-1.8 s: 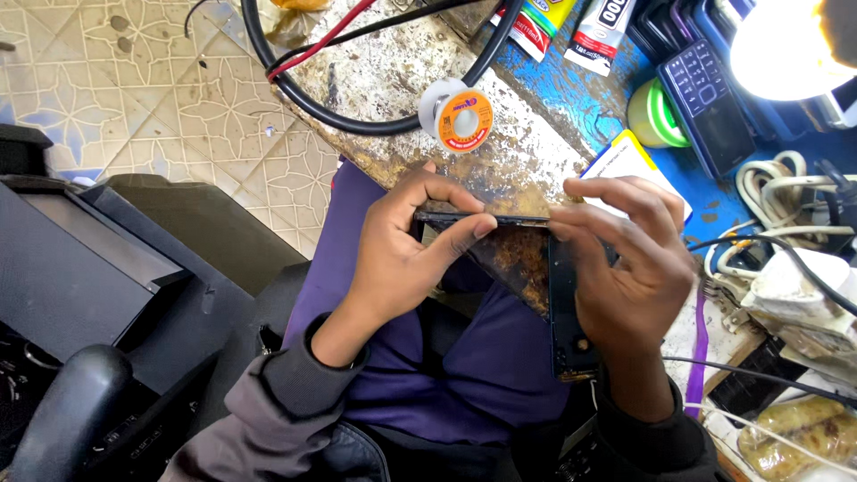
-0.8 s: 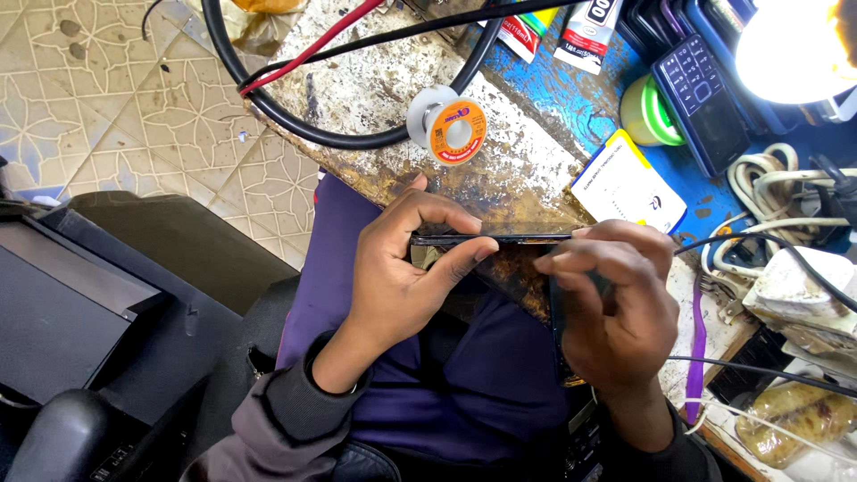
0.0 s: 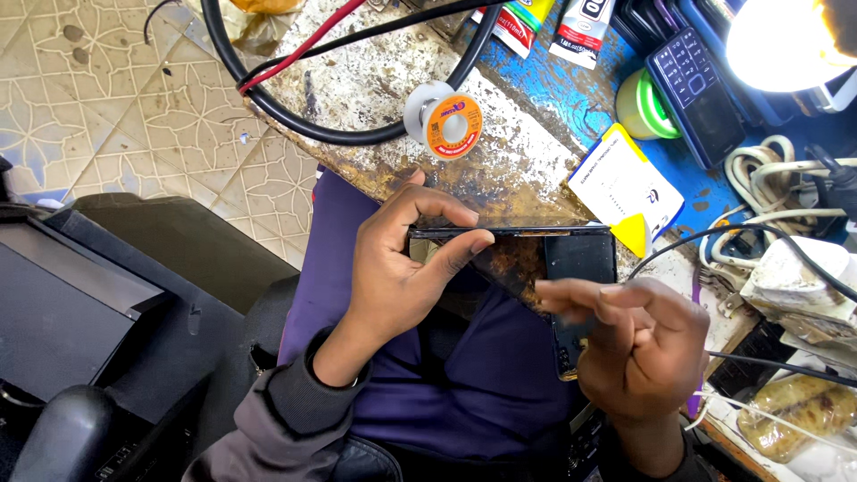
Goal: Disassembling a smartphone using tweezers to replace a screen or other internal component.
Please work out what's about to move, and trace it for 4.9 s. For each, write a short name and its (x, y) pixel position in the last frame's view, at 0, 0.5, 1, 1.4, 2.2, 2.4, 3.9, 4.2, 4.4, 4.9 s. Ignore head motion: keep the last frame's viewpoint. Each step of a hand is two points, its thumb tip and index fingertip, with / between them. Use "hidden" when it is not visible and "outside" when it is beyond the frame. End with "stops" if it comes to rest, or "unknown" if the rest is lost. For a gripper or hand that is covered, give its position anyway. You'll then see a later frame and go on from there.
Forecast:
right hand: (616, 305)/(621, 296) (635, 286)/(630, 285) (601, 284)/(596, 277) (642, 249)/(634, 232) (538, 238)/(534, 234) (536, 235)/(532, 229) (555, 245)/(570, 206) (540, 42)/outside unknown

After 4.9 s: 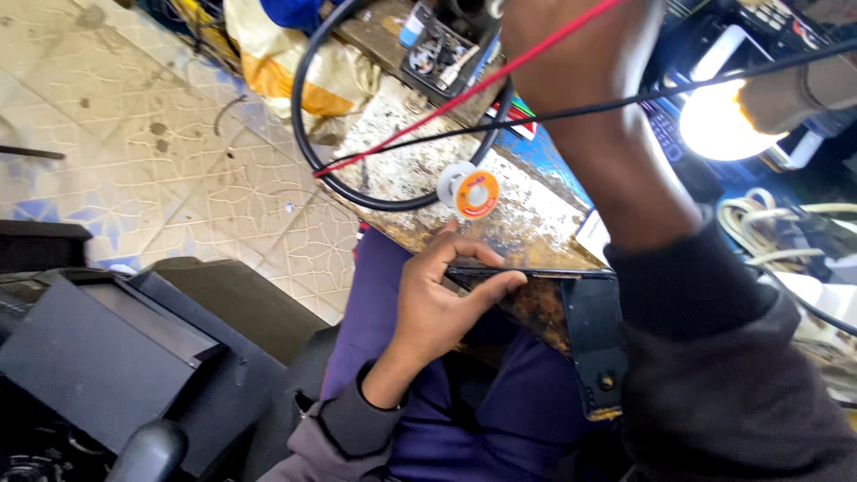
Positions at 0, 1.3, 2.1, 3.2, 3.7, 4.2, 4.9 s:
black smartphone: (533, 273) (530, 270) (528, 271) (528, 270) (527, 270) (527, 271) (518, 260)
metal tweezers: hidden (642, 315) (631, 325) (630, 323) (631, 324) (633, 323) (621, 312)
left hand: (520, 278)/(495, 264) (517, 273)/(494, 264) (516, 273)/(493, 263) (517, 274)/(493, 264) (516, 273)/(493, 264) (517, 274)/(493, 264) (512, 257)/(489, 242)

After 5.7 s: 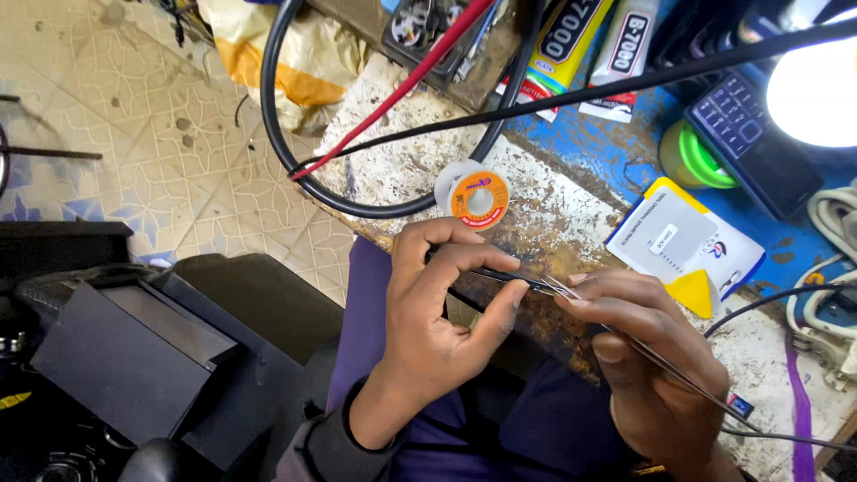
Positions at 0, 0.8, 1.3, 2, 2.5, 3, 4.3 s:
black smartphone: (529, 283) (555, 295) (557, 293) (535, 278) (520, 277) (532, 281) (525, 284)
metal tweezers: (648, 353) (680, 368) (683, 365) (658, 346) (646, 342) (651, 345) (658, 355)
red and black test leads: (408, 91) hidden hidden (316, 123) stops
right hand: (605, 342)/(571, 308) (634, 349)/(581, 306) (639, 343)/(581, 305) (619, 330)/(580, 298) (607, 329)/(586, 282) (604, 328)/(578, 286) (604, 333)/(605, 316)

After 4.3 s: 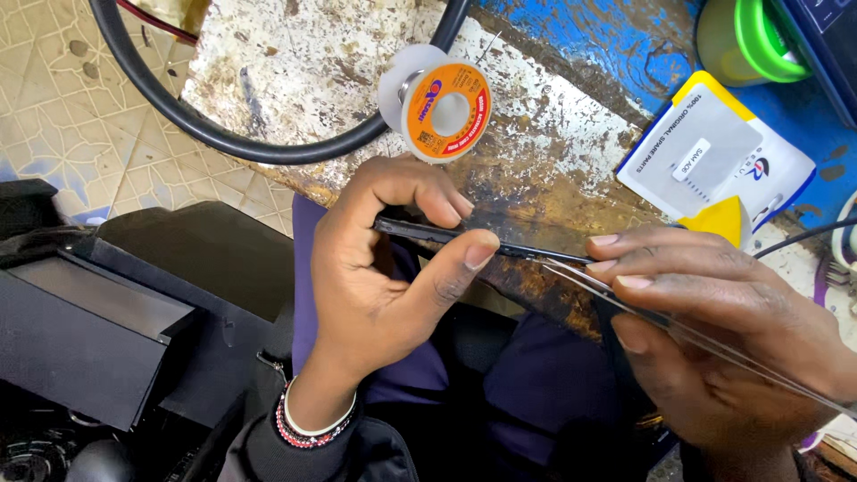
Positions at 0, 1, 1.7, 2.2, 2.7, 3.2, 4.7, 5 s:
metal tweezers: (699, 339) (692, 349) (695, 349) (693, 350) (693, 352) (689, 351) (686, 360) (685, 358)
right hand: (620, 306)/(622, 284) (617, 328)/(613, 295) (625, 339)/(623, 301) (623, 337)/(618, 301) (620, 338)/(623, 306) (618, 343)/(621, 306) (611, 346)/(618, 314) (612, 341)/(618, 309)

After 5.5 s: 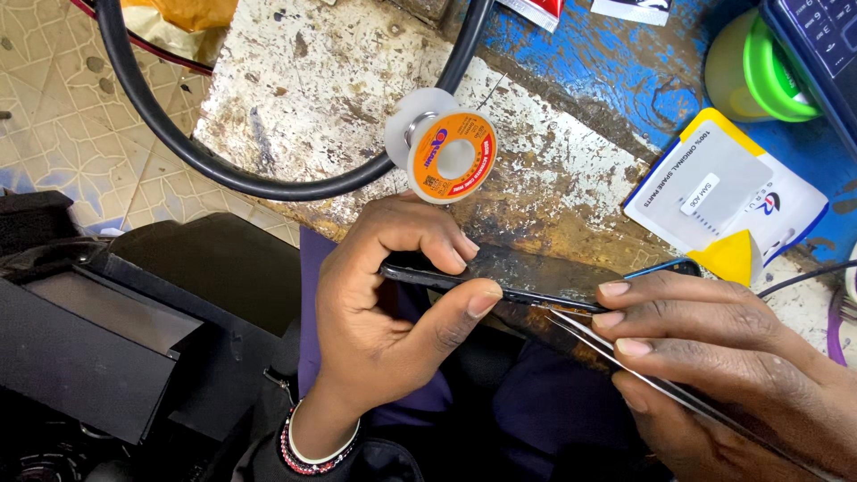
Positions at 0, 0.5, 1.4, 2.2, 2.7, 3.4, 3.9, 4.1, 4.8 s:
metal tweezers: (700, 403) (702, 403) (736, 399) (683, 407) (685, 402) (686, 401) (686, 405) stops
right hand: (623, 381)/(626, 350) (623, 381)/(627, 352) (694, 408)/(662, 336) (609, 377)/(617, 357) (612, 372)/(622, 351) (616, 371)/(621, 352) (616, 376)/(621, 354) (609, 377)/(616, 356) (606, 374)/(612, 356)

